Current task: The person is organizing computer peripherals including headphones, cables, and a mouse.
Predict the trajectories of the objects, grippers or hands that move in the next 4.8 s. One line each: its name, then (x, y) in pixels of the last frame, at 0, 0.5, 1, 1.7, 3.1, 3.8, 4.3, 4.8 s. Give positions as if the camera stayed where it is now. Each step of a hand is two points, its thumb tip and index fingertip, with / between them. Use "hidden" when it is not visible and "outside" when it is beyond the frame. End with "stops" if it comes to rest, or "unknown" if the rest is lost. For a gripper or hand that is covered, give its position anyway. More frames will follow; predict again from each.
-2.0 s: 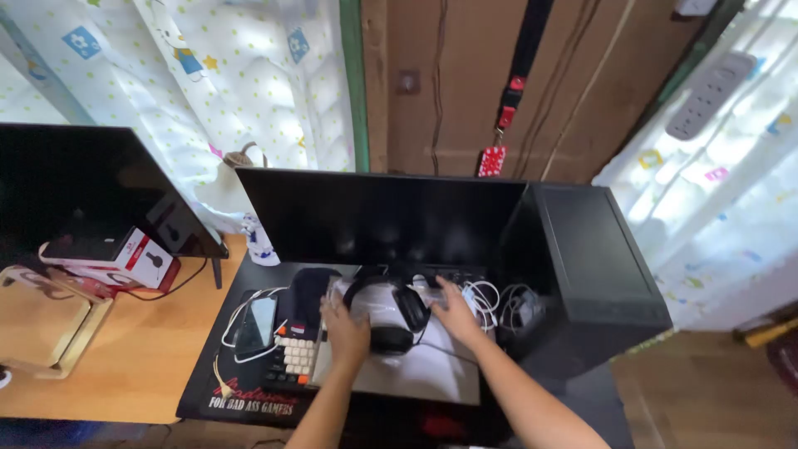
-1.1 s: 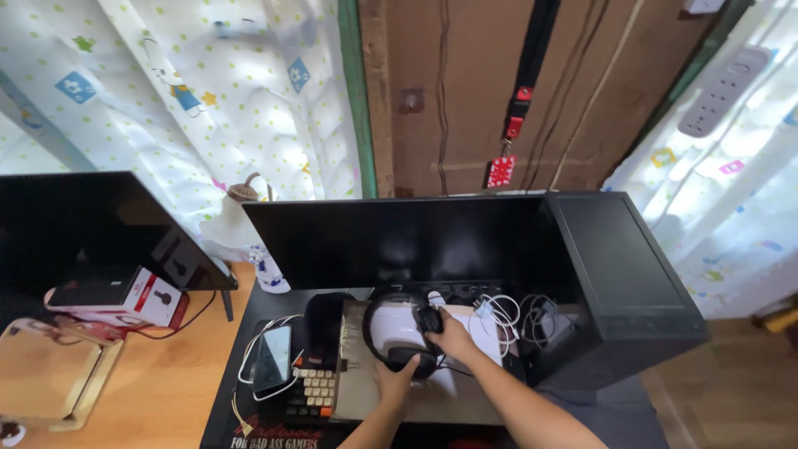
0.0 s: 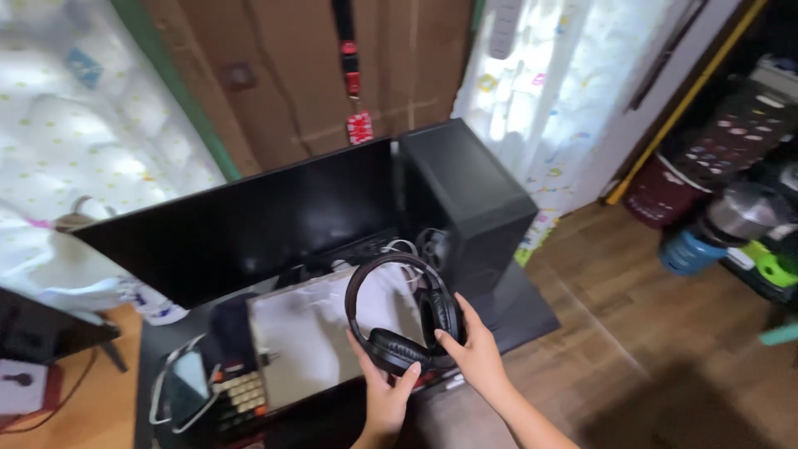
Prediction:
black over-ear headphones with cord: (404, 317) (572, 311) (631, 239) (610, 139) (535, 83) (514, 77) (511, 88) (503, 89)
left hand: (415, 367)/(351, 332) (583, 362)/(508, 316) (650, 289)/(578, 246) (639, 163)/(583, 147) (563, 87)/(539, 100) (537, 77)/(529, 93) (534, 90)/(529, 106) (530, 91)/(518, 108)
right hand: (438, 333)/(456, 295) (611, 332)/(625, 294) (658, 263)/(667, 238) (625, 153)/(617, 136) (541, 88)/(519, 77) (519, 78)/(493, 68) (484, 91)/(472, 97) (411, 180)/(413, 183)

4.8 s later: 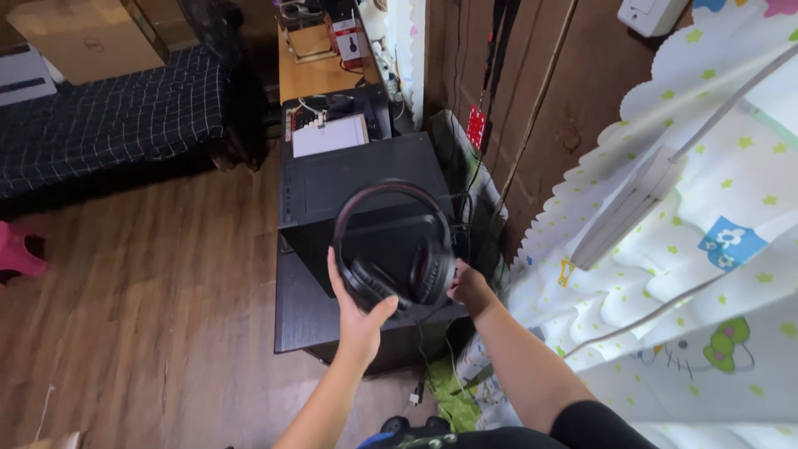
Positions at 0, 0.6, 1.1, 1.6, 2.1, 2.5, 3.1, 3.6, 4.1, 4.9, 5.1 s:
black over-ear headphones with cord: (393, 249) (392, 253) (389, 257) (391, 264) (390, 260) (373, 258) (373, 258) (349, 253) (338, 281) (58, 444) outside
left hand: (393, 302)/(332, 251) (386, 300)/(333, 247) (382, 303)/(331, 252) (384, 309)/(335, 257) (381, 306)/(332, 255) (367, 305)/(317, 256) (366, 304)/(317, 254) (346, 304)/(292, 252) (335, 334)/(277, 277) outside outside
right hand: (452, 257)/(448, 259) (434, 247)/(425, 245) (434, 238)/(428, 237) (437, 235)/(440, 236) (438, 239)/(444, 243) (451, 234)/(448, 241) (453, 245)/(450, 250) (462, 265)/(453, 262) (448, 279)/(440, 295) (184, 317)/(178, 333) outside

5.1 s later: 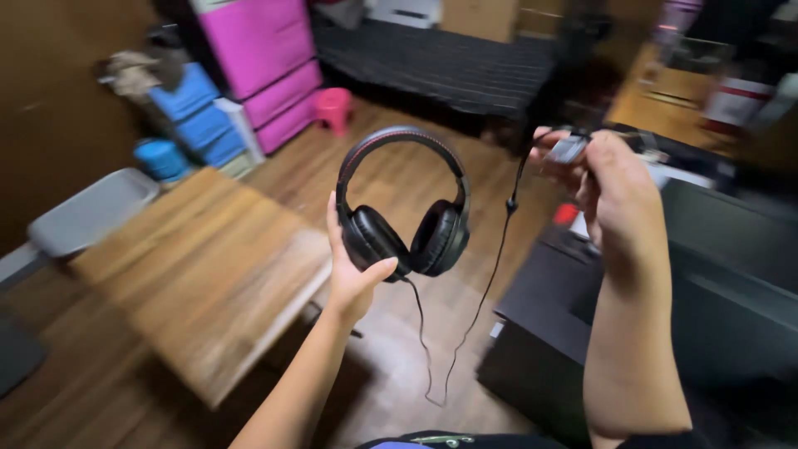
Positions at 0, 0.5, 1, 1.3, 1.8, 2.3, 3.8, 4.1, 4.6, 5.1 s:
black over-ear headphones with cord: (403, 207) (160, 66) outside (148, 158) (239, 259) outside (187, 195) (244, 253) (269, 284) (274, 275)
left hand: (394, 265)/(334, 197) (201, 142)/(87, 88) (49, 68)/outside (162, 208)/(70, 170) (242, 288)/(205, 277) outside (181, 225)/(159, 214) (236, 275)/(221, 265) (261, 299)/(247, 295) (265, 281)/(225, 279)
right hand: (601, 136)/(563, 145) outside outside (241, 53)/(228, 66) (293, 165)/(288, 173) outside (250, 128)/(237, 140) (299, 205)/(294, 211) (320, 258)/(317, 253) (345, 247)/(340, 232)

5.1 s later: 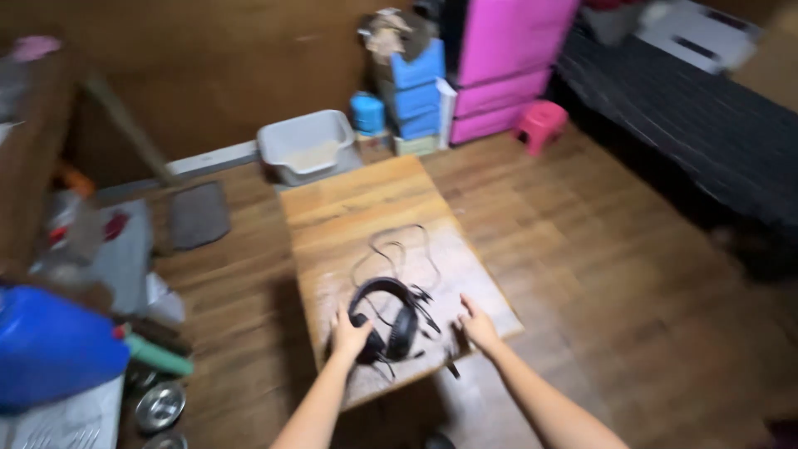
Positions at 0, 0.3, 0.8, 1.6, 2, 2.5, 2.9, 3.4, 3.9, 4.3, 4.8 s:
black over-ear headphones with cord: (383, 322) (366, 321) hidden hidden hidden hidden hidden hidden hidden hidden hidden
left hand: (372, 322)/(338, 302) (438, 336)/(432, 307) outside/(768, 402) outside outside outside outside outside outside outside outside
right hand: (462, 317)/(463, 296) (550, 347)/(553, 330) outside outside outside outside outside outside outside outside outside

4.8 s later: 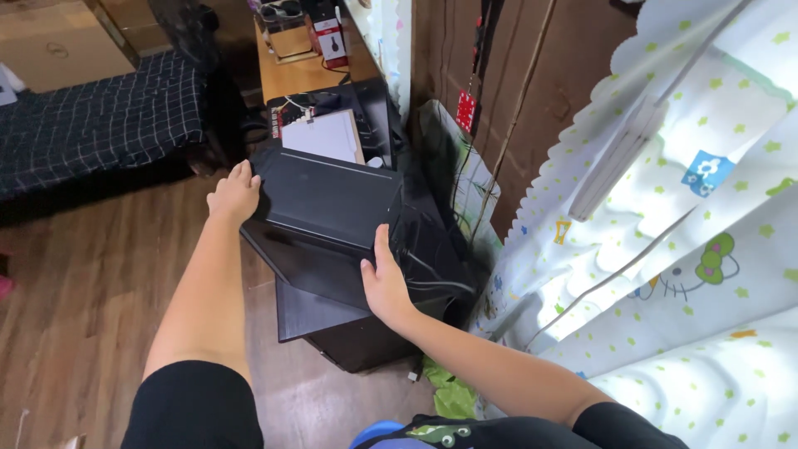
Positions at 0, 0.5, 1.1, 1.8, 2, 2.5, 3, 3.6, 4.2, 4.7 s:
black power cable: hidden hidden (400, 263) (410, 272) (409, 268) (414, 270) (416, 268) (416, 268) (458, 284) (465, 212)
left hand: (257, 178)/(244, 159) (262, 191)/(210, 176) (293, 196)/(219, 207) (293, 200)/(222, 212) (292, 198)/(223, 209) (297, 196)/(225, 206) (297, 196)/(226, 208) (298, 198)/(228, 209) (298, 202)/(228, 212) (300, 202)/(235, 187)
right hand: (363, 261)/(385, 222) (435, 244)/(434, 233) (379, 238)/(381, 249) (381, 246)/(384, 256) (382, 244)/(386, 254) (386, 244)/(390, 255) (388, 241)/(391, 250) (390, 242)/(395, 248) (455, 246)/(450, 247) (488, 125)/(486, 131)

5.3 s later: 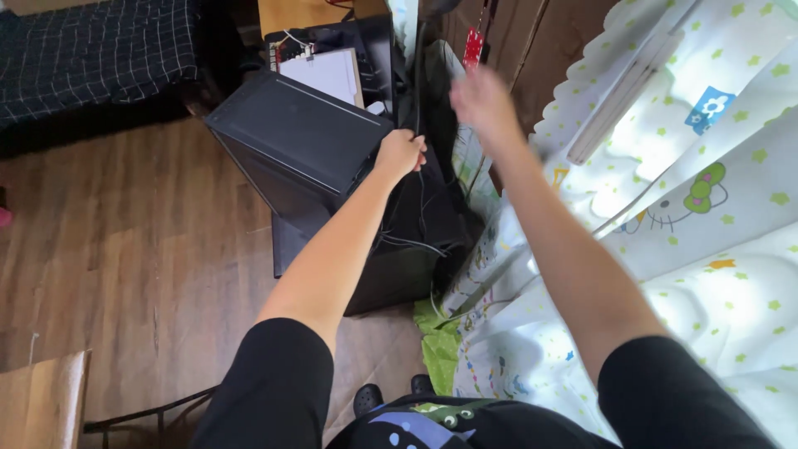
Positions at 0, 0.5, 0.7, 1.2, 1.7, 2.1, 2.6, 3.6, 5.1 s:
black power cable: (420, 156) (424, 207) (424, 211) (454, 236) (478, 182) (427, 158) (402, 140) (453, 200) (35, 412)
left hand: (424, 136)/(423, 151) (420, 172)/(425, 190) (418, 173)/(424, 189) (434, 216)/(413, 226) (428, 230)/(439, 219) (433, 113)/(447, 115) (386, 116)/(396, 120) (460, 183)/(467, 182) outside
right hand: (459, 94)/(459, 85) (419, 260)/(434, 233) (419, 243)/(431, 221) (471, 246)/(460, 248) (513, 163)/(499, 168) (467, 98)/(463, 91) (475, 129)/(473, 135) (504, 151)/(487, 140) (27, 408)/(36, 397)

